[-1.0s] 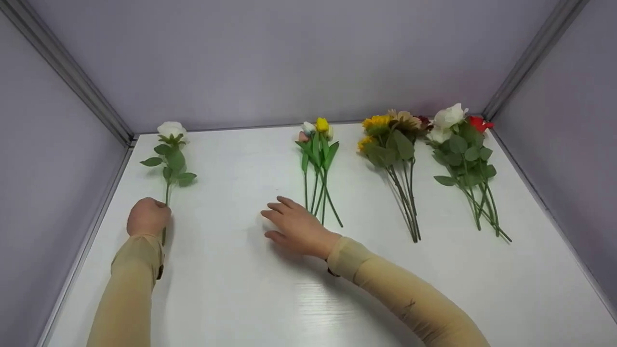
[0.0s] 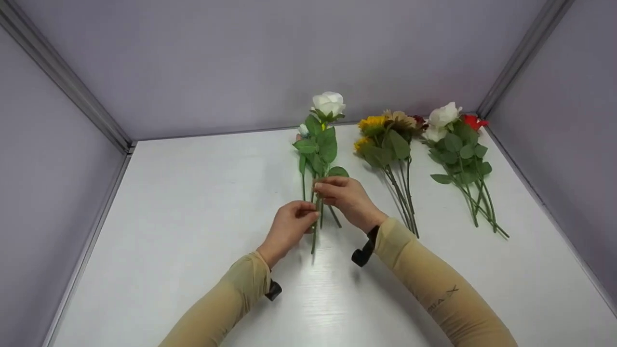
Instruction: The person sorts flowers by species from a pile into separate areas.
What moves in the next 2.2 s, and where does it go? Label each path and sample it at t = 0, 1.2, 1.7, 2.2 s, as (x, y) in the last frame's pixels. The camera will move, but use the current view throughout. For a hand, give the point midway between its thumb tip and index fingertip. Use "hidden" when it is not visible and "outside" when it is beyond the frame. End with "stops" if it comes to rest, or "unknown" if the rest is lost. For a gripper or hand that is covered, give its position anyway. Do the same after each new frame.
white rose with leafy stem: (322, 162) (423, 140) (475, 162) (473, 170)
left hand: (319, 208) (381, 250) (404, 268) (403, 270)
right hand: (317, 183) (416, 163) (475, 179) (472, 186)

